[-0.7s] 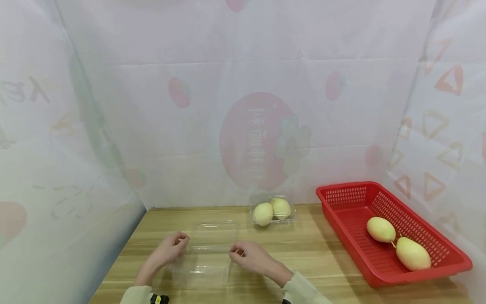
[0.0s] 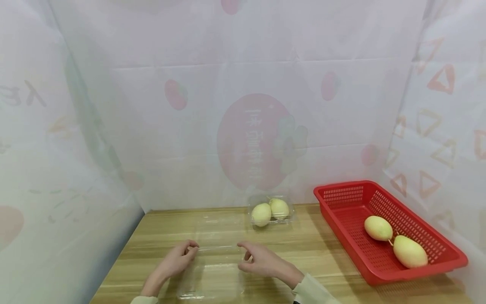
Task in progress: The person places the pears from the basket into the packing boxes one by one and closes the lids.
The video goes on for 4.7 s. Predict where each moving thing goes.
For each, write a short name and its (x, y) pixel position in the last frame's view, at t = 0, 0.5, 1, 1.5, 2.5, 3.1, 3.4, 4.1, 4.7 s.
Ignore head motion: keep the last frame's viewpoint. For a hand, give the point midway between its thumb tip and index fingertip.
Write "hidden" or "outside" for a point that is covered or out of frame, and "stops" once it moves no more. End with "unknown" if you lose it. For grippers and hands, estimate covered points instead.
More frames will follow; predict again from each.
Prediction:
clear plastic clamshell box: (216, 258) (226, 263) (238, 266) (246, 267) (266, 267) (276, 264) (282, 262) stops
left hand: (193, 246) (201, 254) (211, 261) (218, 264) (241, 262) (251, 257) (255, 256) stops
right hand: (231, 255) (243, 257) (253, 260) (262, 265) (284, 264) (292, 261) (296, 260) (298, 258) (314, 240)

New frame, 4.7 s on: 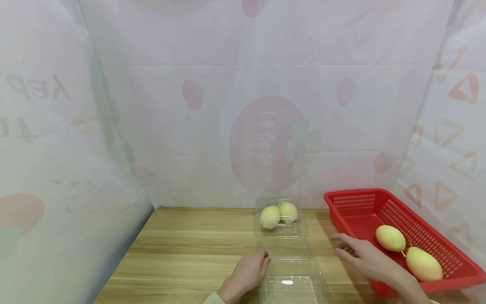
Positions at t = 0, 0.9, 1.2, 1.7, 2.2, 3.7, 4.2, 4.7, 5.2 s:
right hand: (323, 245) (363, 239) (374, 234) (388, 236) (395, 239) (388, 258) unknown

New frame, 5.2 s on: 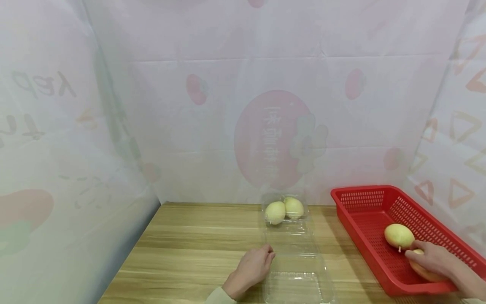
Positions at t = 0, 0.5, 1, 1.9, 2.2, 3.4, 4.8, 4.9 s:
large yellow pear: (428, 265) (428, 260) (421, 255) (412, 250) (406, 247) (375, 247) (336, 263) (332, 265)
right hand: (398, 251) (400, 244) (395, 239) (387, 233) (381, 231) (352, 231) (314, 250) (311, 252)

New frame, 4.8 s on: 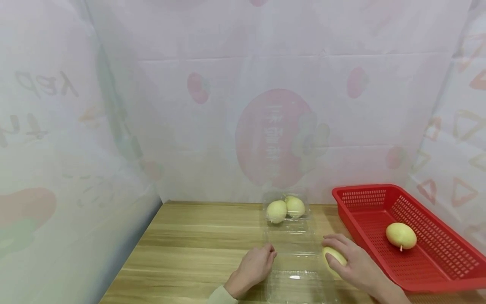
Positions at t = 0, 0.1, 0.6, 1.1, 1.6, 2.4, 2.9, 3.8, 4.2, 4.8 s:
large yellow pear: (336, 262) (333, 264) (325, 271) (318, 275) (310, 282) (307, 289) stops
right hand: (314, 249) (312, 251) (303, 259) (297, 264) (290, 271) (286, 278) (290, 277) (298, 269) (303, 260) (311, 243)

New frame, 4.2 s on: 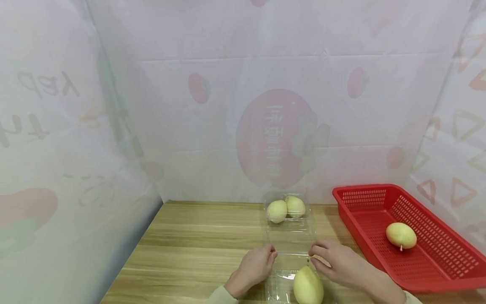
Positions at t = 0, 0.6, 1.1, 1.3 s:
right hand: (303, 260) (311, 243) (319, 230) (322, 225)

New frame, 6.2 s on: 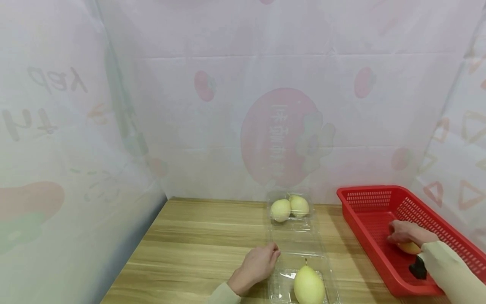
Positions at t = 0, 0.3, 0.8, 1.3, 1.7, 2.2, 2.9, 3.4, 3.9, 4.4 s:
smaller oval yellow pear: (409, 243) (409, 243) (407, 244) (403, 239) (399, 234) (390, 227) (375, 226) (365, 228) (349, 231) (335, 237)

